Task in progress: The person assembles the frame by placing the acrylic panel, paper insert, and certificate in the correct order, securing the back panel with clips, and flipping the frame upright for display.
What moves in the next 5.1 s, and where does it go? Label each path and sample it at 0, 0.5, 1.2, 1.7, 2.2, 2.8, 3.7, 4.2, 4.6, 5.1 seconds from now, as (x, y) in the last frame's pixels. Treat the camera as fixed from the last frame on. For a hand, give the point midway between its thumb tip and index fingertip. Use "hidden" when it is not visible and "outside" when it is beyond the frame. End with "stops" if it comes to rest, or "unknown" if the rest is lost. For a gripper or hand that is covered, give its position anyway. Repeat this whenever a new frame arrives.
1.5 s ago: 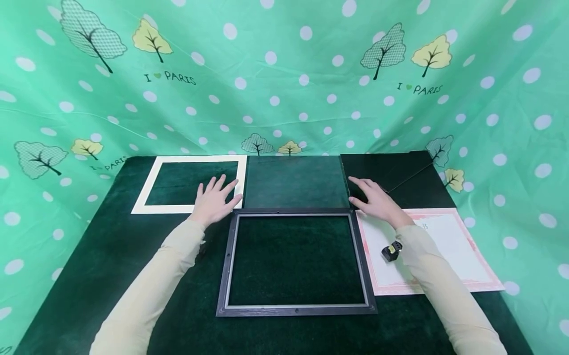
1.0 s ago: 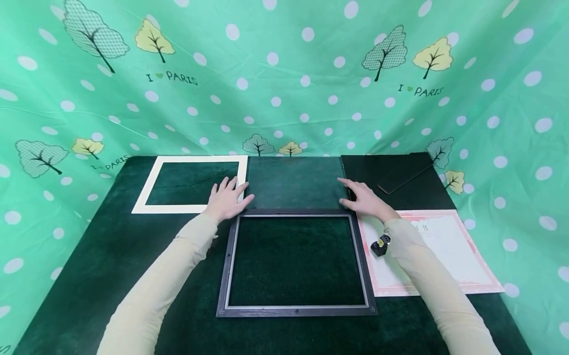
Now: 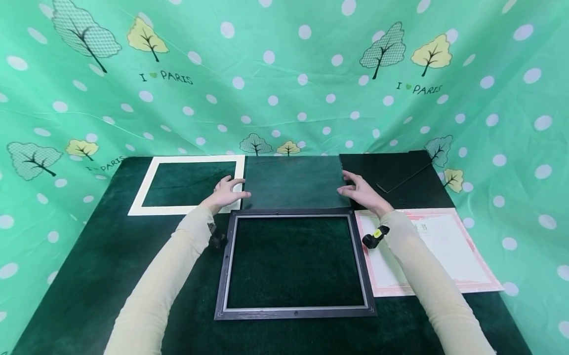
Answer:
clear acrylic panel: (293, 181) (293, 182) (296, 183) (296, 185) (296, 193) (295, 206) (294, 232) (294, 247) (294, 255) (294, 258)
left hand: (242, 187) (240, 182) (239, 182) (239, 188) (234, 195) (231, 210) (228, 231) (226, 245) (225, 250) (224, 254)
right hand: (339, 180) (340, 184) (348, 179) (351, 183) (352, 191) (352, 203) (352, 224) (353, 236) (354, 243) (355, 247)

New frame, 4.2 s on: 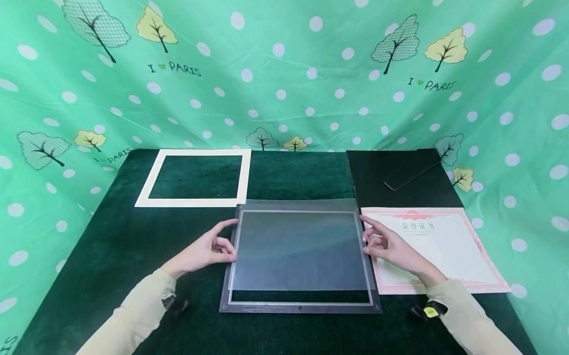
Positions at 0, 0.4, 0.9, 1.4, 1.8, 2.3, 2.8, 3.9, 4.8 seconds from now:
clear acrylic panel: (300, 243) (300, 251) stops
left hand: (232, 239) (232, 245) (230, 249) (231, 249) (233, 247) (232, 245) (231, 242) (189, 196) (135, 186)
right hand: (360, 234) (361, 241) (362, 244) (361, 245) (360, 244) (356, 248) (356, 242) (310, 212) (257, 195)

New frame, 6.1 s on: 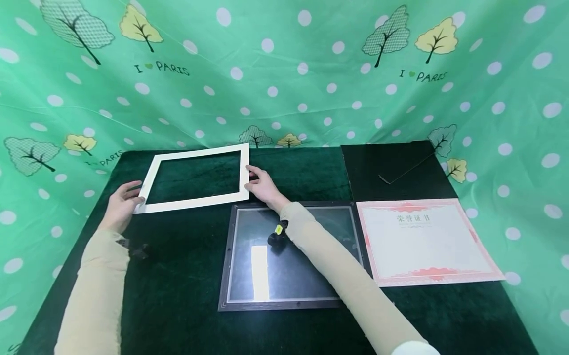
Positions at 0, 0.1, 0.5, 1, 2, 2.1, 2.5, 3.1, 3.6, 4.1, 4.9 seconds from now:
white paper mat insert: (196, 177) (197, 178) (209, 180) (226, 181) (264, 190) (267, 192) (280, 201) (292, 216) (297, 234) (297, 245) (295, 249)
left hand: (135, 189) (137, 190) (148, 191) (165, 192) (200, 198) (202, 199) (215, 207) (225, 221) (227, 239) (225, 252) (226, 254)
right hand: (241, 175) (244, 175) (258, 174) (276, 171) (318, 180) (322, 182) (337, 195) (352, 210) (358, 228) (358, 238) (355, 242)

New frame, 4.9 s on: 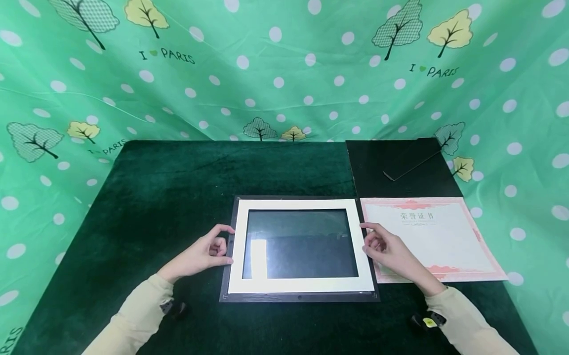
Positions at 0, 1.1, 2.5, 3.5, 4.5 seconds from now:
white paper mat insert: (300, 244) (290, 232) stops
black picture frame: (300, 246) (296, 242) (290, 233) stops
left hand: (229, 247) (225, 234) (276, 228) (357, 248) (388, 244)
right hand: (359, 239) (359, 228) (409, 222) (461, 225) (473, 227)

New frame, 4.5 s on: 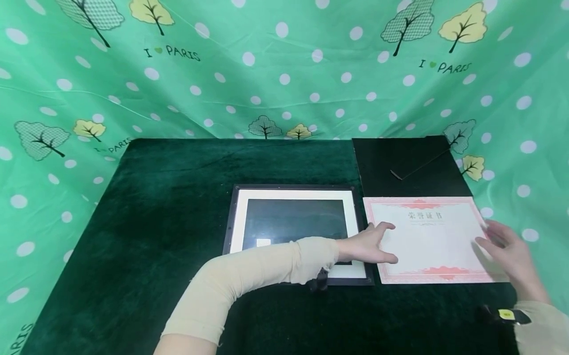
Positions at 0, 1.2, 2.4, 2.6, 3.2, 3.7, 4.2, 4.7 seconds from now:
pink-bordered certificate: (431, 239) (435, 241) (413, 233) (410, 229) (389, 213) (362, 196) (353, 182) (351, 177)
left hand: (396, 244) (385, 232) (353, 219) (346, 216) (321, 202) (293, 186) (290, 169) (348, 164)
right hand: (483, 228) (478, 229) (467, 226) (468, 223) (453, 207) (425, 191) (416, 171) (397, 154)

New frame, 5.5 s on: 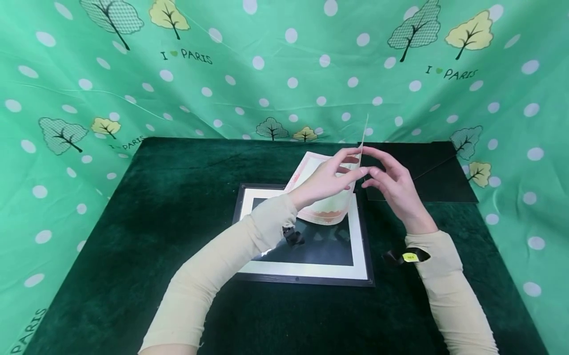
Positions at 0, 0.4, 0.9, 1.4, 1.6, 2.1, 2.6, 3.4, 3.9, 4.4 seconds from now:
pink-bordered certificate: (333, 185) (337, 182) (329, 140) (324, 125) (328, 134) (330, 162) (332, 184) (313, 207) (307, 220) (302, 229)
left hand: (362, 159) (346, 161) (316, 126) (296, 102) (289, 109) (270, 141) (267, 175) (249, 197) (243, 210) (238, 219)
right hand: (368, 158) (363, 164) (379, 168) (377, 162) (379, 162) (389, 168) (389, 181) (370, 203) (363, 215) (358, 224)

